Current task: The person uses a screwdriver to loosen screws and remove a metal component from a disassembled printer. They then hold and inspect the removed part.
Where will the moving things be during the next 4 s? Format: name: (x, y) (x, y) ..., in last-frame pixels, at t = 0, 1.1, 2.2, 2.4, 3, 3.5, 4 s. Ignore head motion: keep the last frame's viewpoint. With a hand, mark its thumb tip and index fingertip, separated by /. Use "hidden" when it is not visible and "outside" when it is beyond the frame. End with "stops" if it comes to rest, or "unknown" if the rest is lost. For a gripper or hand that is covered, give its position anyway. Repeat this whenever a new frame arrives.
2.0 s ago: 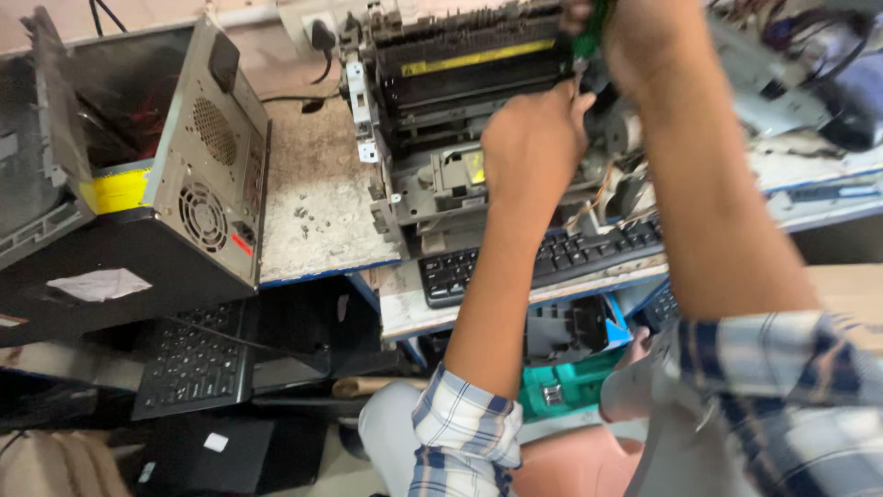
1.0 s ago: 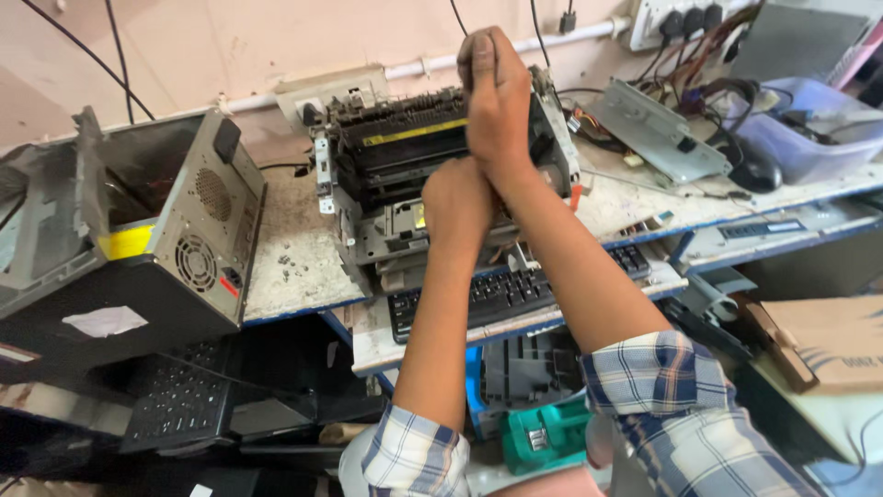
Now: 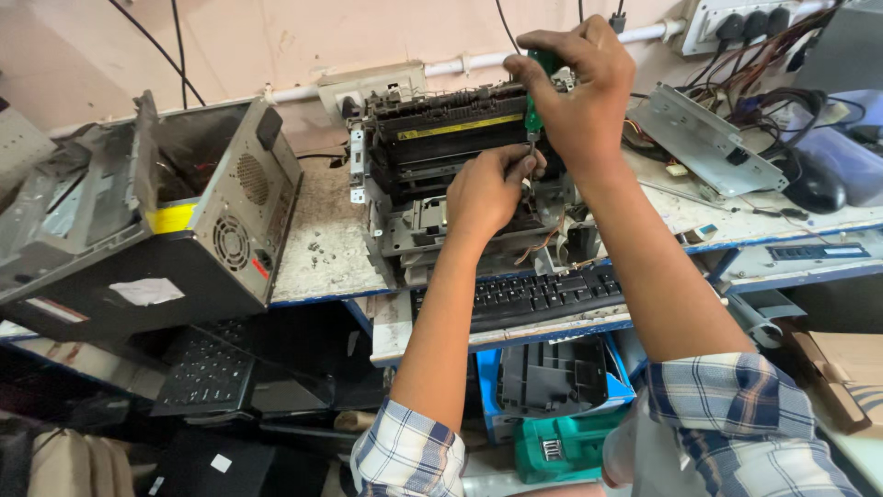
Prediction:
green-handled screwdriver: (533, 121) (537, 116) (550, 92) (545, 96) (546, 92) (541, 100) (551, 130)
left hand: (533, 158)/(537, 161) (536, 156)/(528, 147) (539, 157)/(527, 144) (532, 161)/(526, 149) (543, 163)/(532, 150) (534, 161)/(528, 150) (547, 161)/(528, 157)
right hand: (518, 59)/(530, 39) (523, 64)/(542, 52) (518, 95)/(551, 45) (517, 92)/(546, 36) (523, 79)/(544, 51) (510, 95)/(543, 48) (529, 83)/(559, 56)

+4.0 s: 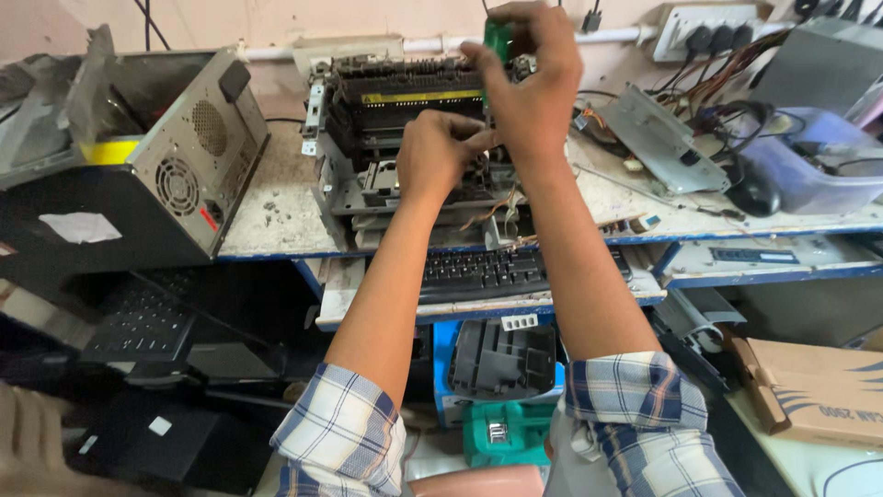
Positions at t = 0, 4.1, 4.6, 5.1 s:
green-handled screwdriver: (491, 94) hidden hidden (376, 109)
left hand: (496, 135)/(481, 133) (403, 120)/(399, 105) (282, 228)/(276, 216) (323, 159)/(328, 139)

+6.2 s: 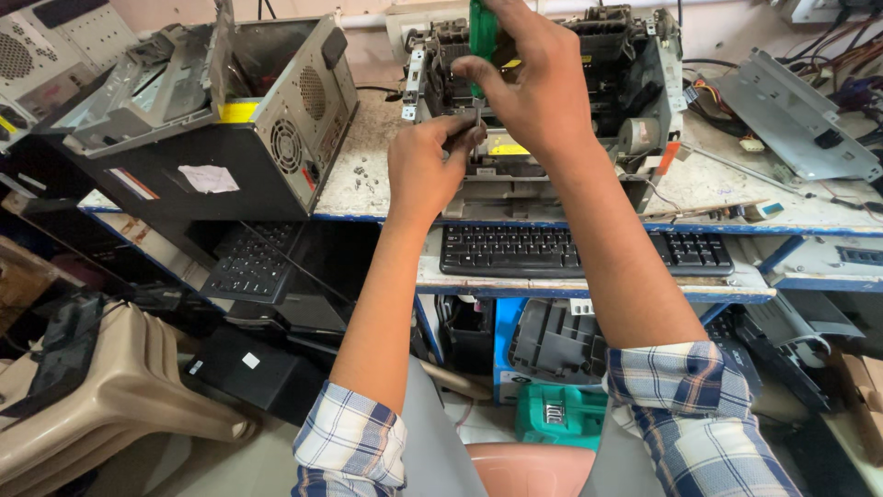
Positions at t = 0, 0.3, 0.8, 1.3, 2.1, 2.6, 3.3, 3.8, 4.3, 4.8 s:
green-handled screwdriver: (479, 88) (473, 91) (475, 93) (482, 61) (477, 67) (488, 39) (473, 76) (471, 82) (488, 91) (504, 98)
left hand: (481, 129)/(477, 119) (481, 131)/(475, 118) (484, 130)/(479, 119) (481, 133)/(479, 123) (479, 134)/(478, 122) (468, 138)/(471, 125) (479, 127)/(472, 133) (482, 134)/(476, 137) (475, 150)/(469, 131) (483, 140)/(478, 122)
right hand: (453, 64)/outside (454, 71)/(471, 13) (456, 67)/(476, 33) (453, 67)/(482, 1) (447, 69)/outside (466, 22)/(471, 1) outside/(470, 18) outside/(497, 27) outside/(458, 12) (533, 19)/(532, 30)

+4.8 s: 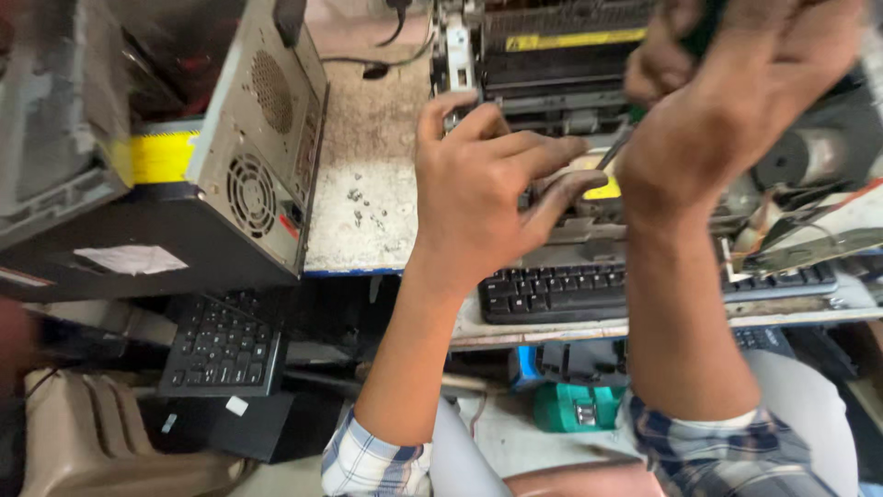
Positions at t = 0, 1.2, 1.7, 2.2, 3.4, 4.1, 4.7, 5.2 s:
green-handled screwdriver: (635, 116) hidden hidden (615, 129) hidden (615, 105) (600, 89) (592, 108)
left hand: (586, 178)/(577, 148) (587, 156)/(566, 163) (593, 187)/(567, 181) (595, 178)/(572, 177) (603, 178)/(560, 175) (600, 175)/(587, 150) (554, 147)/(571, 125) (548, 154)/(563, 130)

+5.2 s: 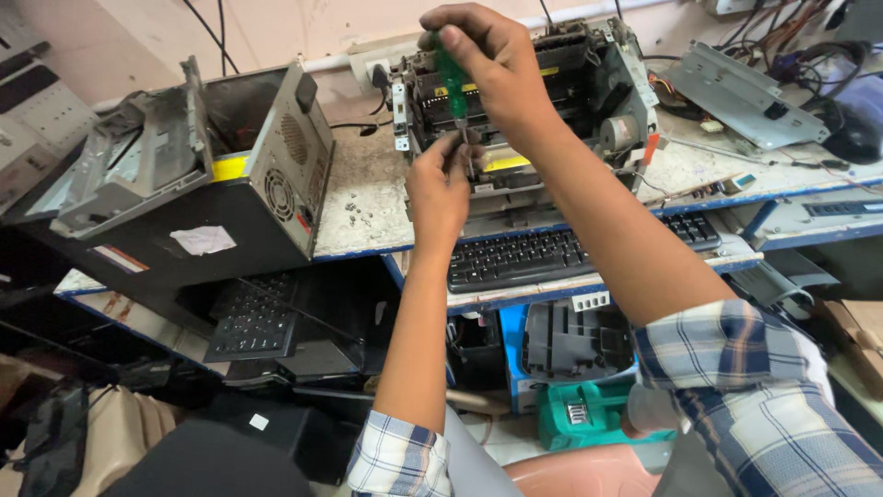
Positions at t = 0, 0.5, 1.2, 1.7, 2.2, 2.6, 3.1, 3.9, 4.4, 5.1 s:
green-handled screwdriver: (458, 106) (464, 89) (448, 67) (445, 82) (459, 81) (475, 100) (473, 91) (469, 88) (488, 73) (476, 104)
left hand: (465, 149)/(473, 135) (469, 145)/(465, 128) (467, 140)/(465, 131) (471, 145)/(464, 135) (472, 145)/(466, 135) (482, 144)/(471, 138) (480, 142)/(475, 131) (476, 146)/(469, 131) (458, 159)/(461, 134) (452, 185)/(464, 157)
right hand: (440, 38)/(429, 26) (448, 52)/(450, 11) (423, 61)/(449, 44) (428, 78)/(434, 32) (436, 61)/(442, 28) (448, 58)/(453, 20) (442, 64)/(450, 8) (438, 91)/outside (461, 70)/(487, 6) (457, 87)/(483, 56)

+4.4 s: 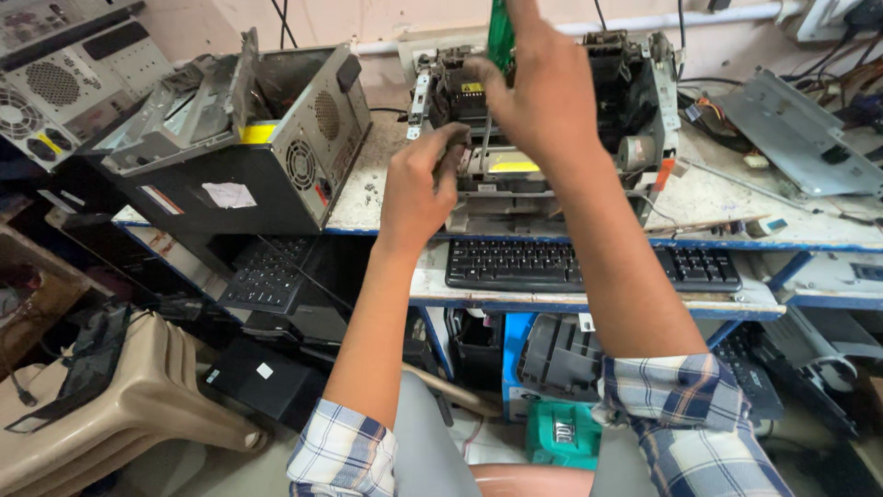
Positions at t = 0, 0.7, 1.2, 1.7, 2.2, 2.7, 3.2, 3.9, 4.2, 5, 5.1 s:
green-handled screwdriver: (495, 72) (484, 102) (479, 101) (480, 112) (504, 109) (534, 154) (537, 147) (571, 109) (492, 55) (478, 69) (476, 70)
left hand: (459, 156)/(465, 131) (454, 182)/(467, 155) (456, 179)/(470, 155) (455, 177)/(467, 148) (466, 202)/(469, 157) (478, 211)/(467, 201) (460, 188)/(454, 152) (473, 172)/(462, 160) (410, 180)/(406, 169) (377, 172)/(369, 161) (393, 164)/(386, 149)
right hand: (469, 65)/(499, 2) (466, 83)/(496, 53) (460, 96)/(485, 50) (465, 96)/(489, 75) (494, 88)/(524, 80) (523, 119)/(537, 113) (545, 140)/(548, 135) (597, 91)/(582, 111) (488, 62)/outside (441, 77)/(480, 7) (440, 76)/(480, 6)

